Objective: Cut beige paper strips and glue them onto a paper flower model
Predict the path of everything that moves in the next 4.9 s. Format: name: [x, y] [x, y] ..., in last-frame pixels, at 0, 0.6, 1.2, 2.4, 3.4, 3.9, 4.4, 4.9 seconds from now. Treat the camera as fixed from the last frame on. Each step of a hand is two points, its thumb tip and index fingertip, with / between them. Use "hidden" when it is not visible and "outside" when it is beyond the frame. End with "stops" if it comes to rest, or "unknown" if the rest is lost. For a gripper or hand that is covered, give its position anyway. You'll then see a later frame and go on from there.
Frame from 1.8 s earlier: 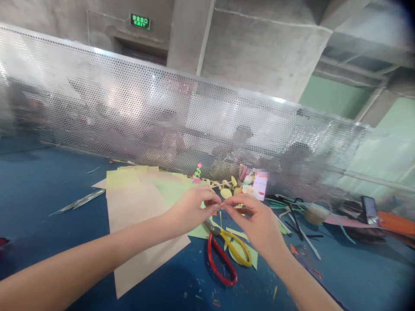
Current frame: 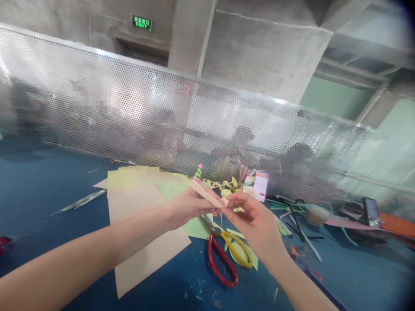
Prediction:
beige paper strip: [208, 194] [214, 233] [215, 237] [228, 208] [233, 232] [220, 228] [210, 237] [206, 236]
left hand: [225, 204]/[222, 204] [227, 208]/[227, 210] [226, 206]/[223, 211] [228, 207]/[229, 211] [230, 207]/[225, 212] [226, 205]/[217, 211] [224, 208]/[222, 208] [226, 213]/[223, 211]
right hand: [225, 209]/[226, 202] [229, 205]/[224, 203] [228, 216]/[226, 204] [238, 208]/[233, 206] [232, 208]/[230, 207] [227, 209]/[223, 209] [225, 205]/[221, 210] [225, 209]/[223, 212]

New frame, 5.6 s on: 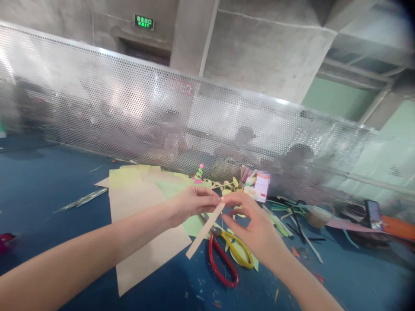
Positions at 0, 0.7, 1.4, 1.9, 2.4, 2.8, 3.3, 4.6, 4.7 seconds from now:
beige paper strip: [206, 229] [219, 183] [227, 181] [239, 188] [227, 205] [223, 223] [217, 222] [226, 191] [225, 188]
left hand: [223, 201]/[221, 203] [227, 202]/[229, 203] [227, 206]/[225, 206] [228, 208]/[227, 208] [229, 208]/[228, 208] [228, 210]/[226, 209] [226, 203]/[223, 205] [230, 206]/[230, 206] [229, 204]/[230, 205]
right hand: [227, 213]/[225, 203] [229, 206]/[235, 203] [227, 204]/[231, 201] [229, 203]/[230, 206] [232, 207]/[230, 206] [230, 208]/[228, 210] [230, 207]/[227, 202] [233, 206]/[239, 196] [233, 206]/[238, 196]

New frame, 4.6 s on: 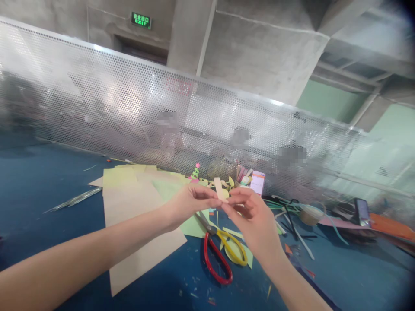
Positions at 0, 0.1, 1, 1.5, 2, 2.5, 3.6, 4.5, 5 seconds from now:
beige paper strip: [219, 189] [218, 187] [221, 191] [226, 190] [221, 195] [219, 208] [210, 214] [219, 201] [224, 200]
right hand: [226, 204]/[231, 194] [225, 203]/[231, 194] [222, 206]/[225, 199] [226, 205]/[230, 202] [226, 205]/[222, 203] [222, 208]/[222, 209] [220, 207]/[223, 204] [221, 205]/[222, 205] [224, 203]/[228, 200]

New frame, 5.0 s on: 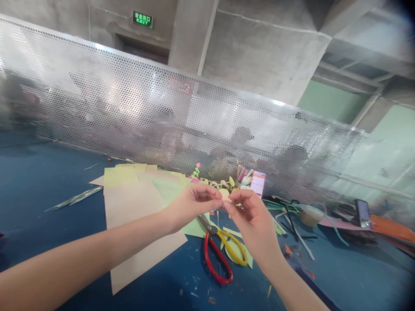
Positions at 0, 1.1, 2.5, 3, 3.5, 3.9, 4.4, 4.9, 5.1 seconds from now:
beige paper strip: [226, 200] [232, 200] [234, 205] [236, 209] [239, 212] [238, 212] [235, 209] [230, 204] [231, 204]
left hand: [224, 204]/[222, 202] [228, 202]/[232, 195] [235, 214]/[235, 204] [237, 218]/[239, 206] [239, 222]/[240, 211] [240, 222]/[239, 211] [238, 217]/[236, 206] [234, 212]/[233, 205] [234, 210]/[232, 202]
right hand: [226, 203]/[230, 200] [239, 204]/[239, 204] [240, 206]/[238, 198] [243, 211]/[239, 201] [243, 214]/[242, 205] [239, 210]/[241, 203] [239, 208]/[238, 198] [234, 204]/[235, 201] [238, 201]/[233, 203]

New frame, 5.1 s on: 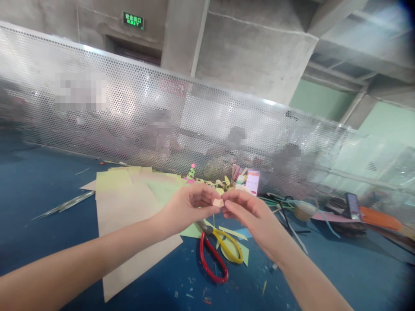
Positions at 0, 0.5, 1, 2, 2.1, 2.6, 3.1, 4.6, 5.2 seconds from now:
left hand: [221, 209]/[220, 201] [220, 207]/[219, 202] [218, 208]/[219, 204] [216, 195]/[214, 204] [217, 197]/[215, 205] [217, 197]/[219, 207] [218, 200]/[219, 211] [220, 206]/[222, 207] [215, 202]/[217, 195]
right hand: [224, 201]/[220, 202] [221, 204]/[219, 209] [223, 198]/[221, 207] [223, 205]/[221, 202] [223, 205]/[221, 202] [222, 206]/[219, 203] [223, 208]/[220, 209] [226, 208]/[223, 212] [227, 205]/[222, 205]

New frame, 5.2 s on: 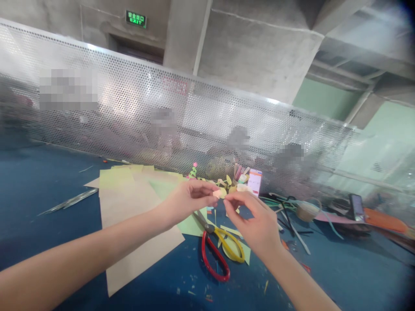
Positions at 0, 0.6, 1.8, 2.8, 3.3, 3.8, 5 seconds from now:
beige paper strip: [218, 194] [220, 197] [222, 202] [221, 199] [222, 201] [222, 196] [220, 199]
left hand: [219, 200]/[221, 193] [221, 203]/[223, 195] [224, 212]/[228, 199] [222, 204]/[224, 197] [223, 206]/[226, 199] [222, 202]/[226, 192] [222, 205]/[222, 199]
right hand: [231, 203]/[226, 202] [230, 203]/[227, 202] [230, 207]/[227, 212] [230, 204]/[227, 203] [230, 205]/[227, 208] [229, 204]/[228, 204] [229, 204]/[226, 202]

